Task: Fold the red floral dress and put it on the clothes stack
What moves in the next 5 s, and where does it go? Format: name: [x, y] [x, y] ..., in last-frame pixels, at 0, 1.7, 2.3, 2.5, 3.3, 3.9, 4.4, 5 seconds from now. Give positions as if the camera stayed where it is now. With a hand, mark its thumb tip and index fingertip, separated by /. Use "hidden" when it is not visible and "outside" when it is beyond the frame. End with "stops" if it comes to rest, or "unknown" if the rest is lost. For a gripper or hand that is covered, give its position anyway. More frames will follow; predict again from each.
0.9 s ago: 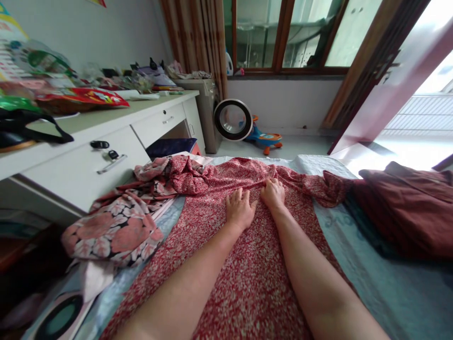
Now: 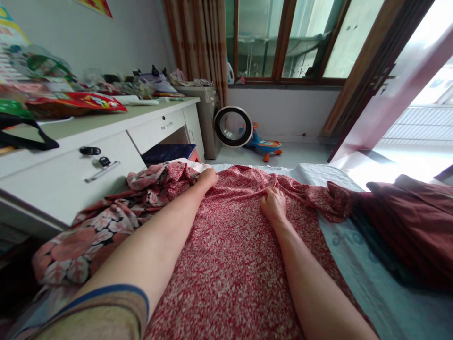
left hand: [216, 177]/[215, 177] [225, 166]/[223, 170] [223, 170]/[224, 168] [223, 167]/[223, 167] [204, 180]/[203, 177] [211, 181]/[209, 180] [186, 183]/[187, 186] [196, 195]/[192, 198]

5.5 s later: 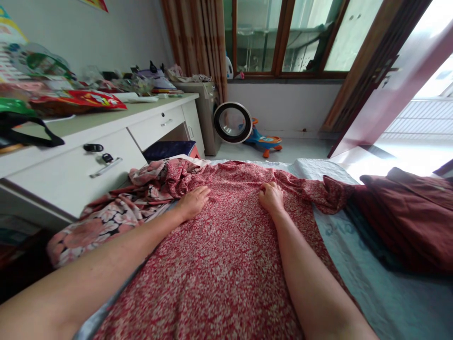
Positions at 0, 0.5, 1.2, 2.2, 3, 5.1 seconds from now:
red floral dress: [232, 250] [235, 251] [243, 246] [245, 245] [244, 242] [245, 239]
left hand: [207, 198]/[211, 191] [208, 192]/[210, 193] [266, 196]/[257, 185] [267, 196]/[259, 185] [263, 193]/[257, 189] [261, 192]/[254, 183]
right hand: [262, 191]/[260, 190] [277, 185]/[274, 182] [288, 189]/[284, 186] [286, 168]/[282, 169] unknown

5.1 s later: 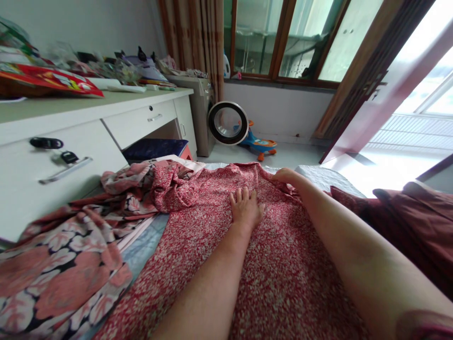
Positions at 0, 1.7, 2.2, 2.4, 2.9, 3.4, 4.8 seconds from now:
red floral dress: [245, 259] [245, 260] [244, 261] [244, 261] [246, 261] [246, 262] [235, 261]
left hand: [264, 203]/[255, 191] [267, 203]/[256, 192] [267, 203]/[256, 192] [268, 205]/[256, 192] [267, 205]/[256, 192] [264, 201]/[256, 190] [232, 185]/[235, 187]

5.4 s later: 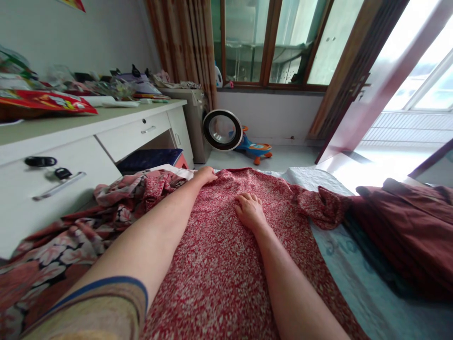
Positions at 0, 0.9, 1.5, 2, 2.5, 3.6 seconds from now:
left hand: [218, 180]/[214, 180] [225, 171]/[225, 172] [230, 184]/[232, 181] [205, 178]/[206, 176] [200, 173]/[202, 170] [229, 183]/[226, 177]

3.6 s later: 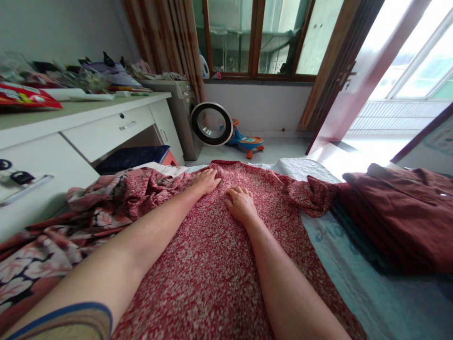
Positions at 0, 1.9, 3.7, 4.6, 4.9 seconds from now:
left hand: [219, 178]/[216, 172] [208, 183]/[213, 182] [240, 194]/[234, 185] stops

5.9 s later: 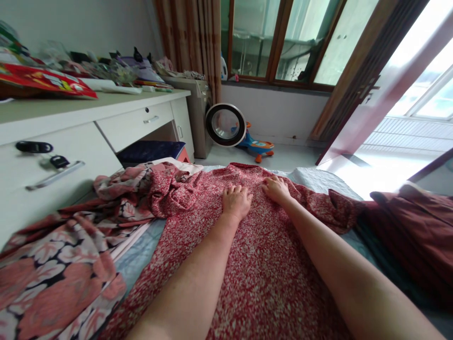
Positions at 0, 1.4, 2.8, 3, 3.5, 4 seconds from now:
red floral dress: [239, 257] [235, 259] [237, 272] [239, 274] [238, 281] [244, 283]
left hand: [252, 194]/[247, 192] [212, 175]/[211, 173] [246, 211]/[242, 197] [246, 211]/[242, 198] [241, 215]/[239, 207] [195, 250]/[201, 244]
right hand: [264, 185]/[264, 184] [241, 207]/[240, 198] [250, 206]/[246, 197] [265, 200]/[259, 196] [275, 205]/[271, 202] [305, 248]/[299, 238]

